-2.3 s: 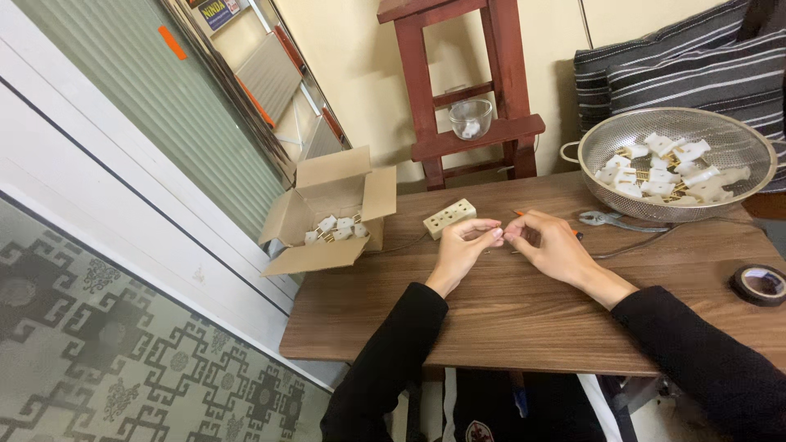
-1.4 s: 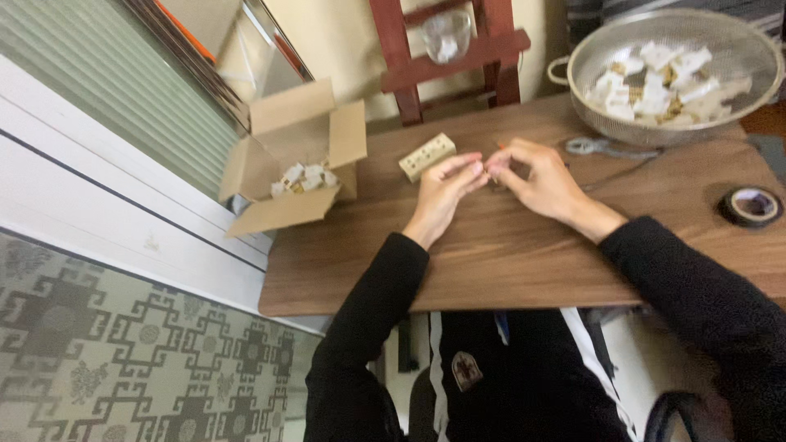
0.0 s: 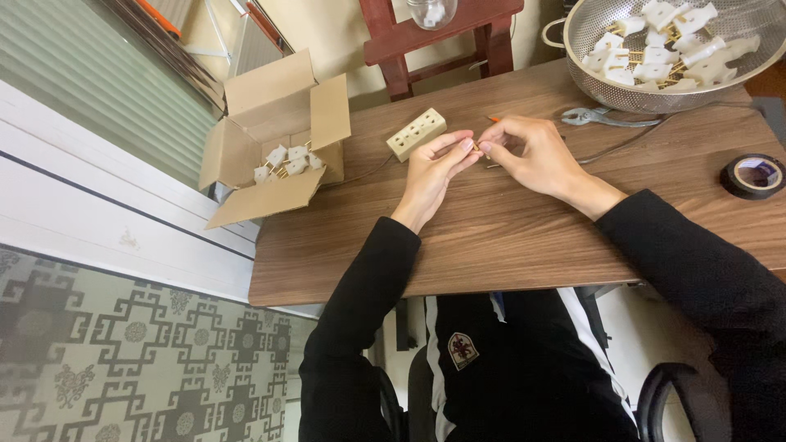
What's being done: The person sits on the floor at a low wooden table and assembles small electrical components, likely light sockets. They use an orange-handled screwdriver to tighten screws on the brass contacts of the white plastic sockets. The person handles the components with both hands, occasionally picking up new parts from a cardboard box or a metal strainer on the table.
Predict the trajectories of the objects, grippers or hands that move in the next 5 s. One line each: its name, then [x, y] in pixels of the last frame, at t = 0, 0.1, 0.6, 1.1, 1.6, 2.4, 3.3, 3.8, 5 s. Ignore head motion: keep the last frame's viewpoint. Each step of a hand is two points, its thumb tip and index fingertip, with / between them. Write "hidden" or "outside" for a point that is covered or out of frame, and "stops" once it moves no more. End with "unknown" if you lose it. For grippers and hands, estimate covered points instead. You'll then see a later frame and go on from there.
brass plug pin: [476, 147] [476, 147] [478, 147] [471, 141] [474, 146] [468, 143] [460, 142] [446, 134] [450, 131]
brass plug pin: [493, 166] [493, 166] [493, 166] [493, 166] [493, 166] [493, 166] [493, 166] [481, 157] [488, 121]
left hand: [471, 141]/[470, 130] [470, 141]/[470, 130] [469, 141]/[469, 129] [475, 148]/[468, 127] [476, 148]/[472, 133] [476, 150]/[473, 135] [467, 145]/[465, 132] [457, 141]/[452, 124] [459, 138]/[453, 121]
right hand: [484, 148]/[479, 142] [483, 147]/[477, 144] [485, 143]/[477, 142] [482, 150]/[479, 144] [484, 154]/[481, 148] [483, 154]/[479, 147] [486, 143]/[486, 138] [490, 170]/[493, 158] [493, 136]/[494, 134]

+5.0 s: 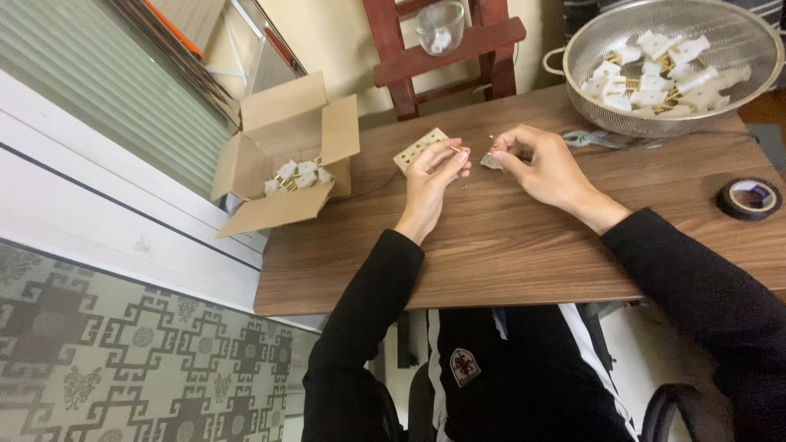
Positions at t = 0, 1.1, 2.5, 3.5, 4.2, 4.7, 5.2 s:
brass plug pin: [456, 149] [451, 166] [451, 167] [449, 167] [486, 194] stops
brass plug pin: [493, 140] [500, 147] [501, 182] [499, 183] [500, 141] [485, 160] [484, 160]
left hand: [464, 155]/[459, 139] [497, 194]/[495, 180] [488, 197]/[487, 185] [484, 199]/[485, 191] [475, 173]/[479, 164] [487, 177]/[488, 164] [480, 179]/[485, 176]
right hand: [497, 155]/[498, 153] [504, 163]/[502, 158] [494, 192]/[497, 189] [494, 194]/[493, 188] [503, 161]/[503, 155] [495, 175]/[492, 169] [497, 179]/[496, 166]

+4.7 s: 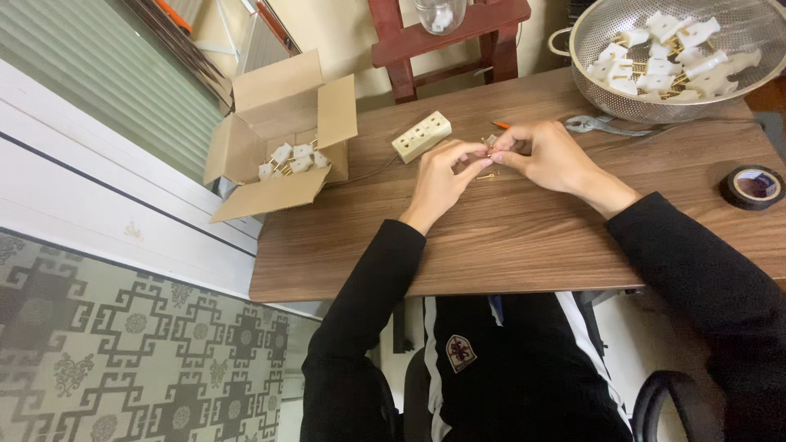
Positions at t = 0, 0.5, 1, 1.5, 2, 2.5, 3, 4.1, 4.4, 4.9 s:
left hand: [488, 162]/[490, 149] [481, 164]/[486, 162] [480, 166]/[483, 159] [485, 169]/[483, 162] [486, 166]/[487, 158] [482, 166]/[484, 159] [481, 159]/[482, 156] [482, 170]/[481, 163] stops

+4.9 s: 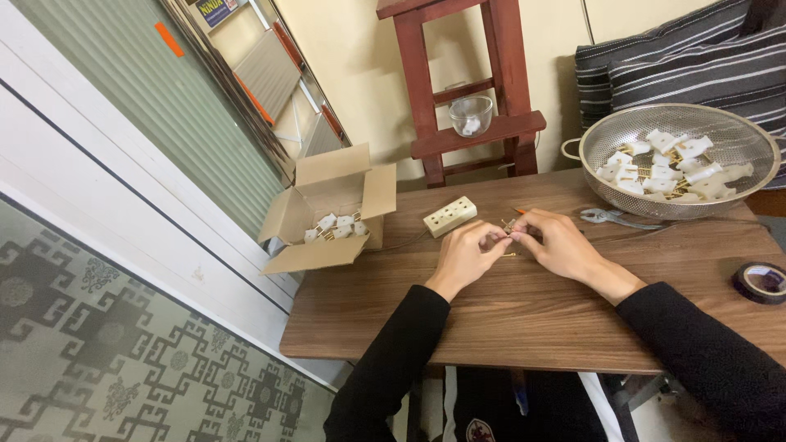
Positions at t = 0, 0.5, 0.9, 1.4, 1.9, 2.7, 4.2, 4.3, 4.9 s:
brass plug pin: [508, 254] [508, 254] [508, 254] [508, 254] [508, 254] [508, 254] [508, 254] [508, 254] [508, 238]
brass plug pin: [505, 225] [506, 224] [505, 223] [505, 224] [503, 224] [505, 220] [510, 204] stops
left hand: [506, 243]/[504, 237] [502, 241]/[502, 238] [501, 238]/[502, 238] [508, 244]/[507, 235] [502, 240]/[504, 237] [502, 237]/[498, 236] [502, 224]/[502, 218] [504, 230]/[501, 219] [509, 257]/[508, 254]
right hand: [516, 238]/[517, 236] [517, 238]/[515, 235] [516, 237]/[516, 234] [515, 239]/[515, 238] [516, 239]/[516, 237] [516, 236]/[514, 233] [517, 220]/[523, 223] [521, 216]/[525, 220] [524, 225]/[523, 221]

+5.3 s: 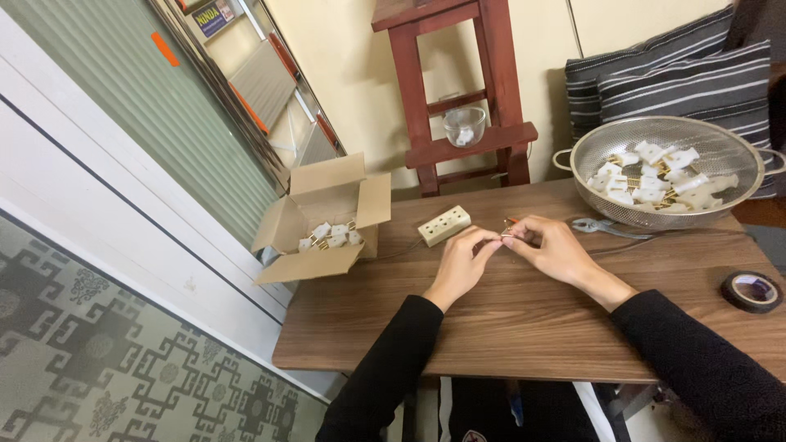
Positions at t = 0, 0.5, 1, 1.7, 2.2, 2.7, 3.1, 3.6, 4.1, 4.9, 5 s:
brass plug pin: [502, 236] [499, 235] [494, 229] [488, 228] [493, 230] [491, 231] [487, 228] [478, 223] [487, 229] [492, 232] [492, 233]
left hand: [499, 243]/[502, 241] [499, 241]/[500, 234] [497, 235]/[496, 229] [489, 229]/[488, 225] [496, 237]/[493, 228] [494, 235]/[492, 227] [487, 230]/[486, 223] [485, 229]/[488, 224] [491, 231]/[492, 222] [499, 236]/[498, 227] [499, 236]/[498, 229]

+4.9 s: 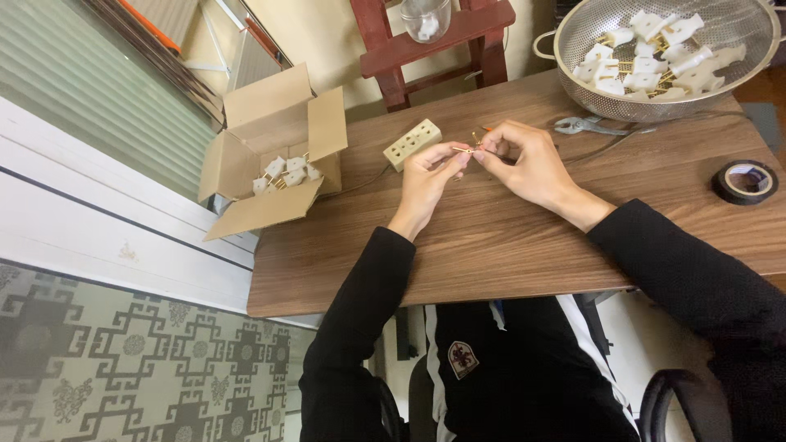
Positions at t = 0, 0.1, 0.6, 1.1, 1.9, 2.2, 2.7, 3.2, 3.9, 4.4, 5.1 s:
brass plug pin: [462, 149] [462, 149] [460, 145] [462, 130] [448, 133] [443, 133] [442, 134] [442, 138] [446, 139] [453, 143] [457, 147]
left hand: [468, 154]/[468, 143] [469, 154]/[468, 145] [463, 148]/[466, 140] [464, 147]/[471, 140] [454, 146]/[459, 139] [451, 146]/[454, 141] [449, 146]/[452, 141] [447, 146]/[451, 141] [454, 151]/[456, 144] [460, 155]/[461, 147] [465, 159]/[466, 150]
right hand: [480, 156]/[482, 151] [480, 156]/[483, 151] [485, 146]/[476, 143] [480, 150]/[479, 143] [477, 151]/[477, 138] [480, 181]/[479, 181] [483, 183]/[489, 183] [475, 189]/[477, 187] [477, 156]/[474, 147] [476, 162]/[470, 155] [472, 160]/[467, 157]

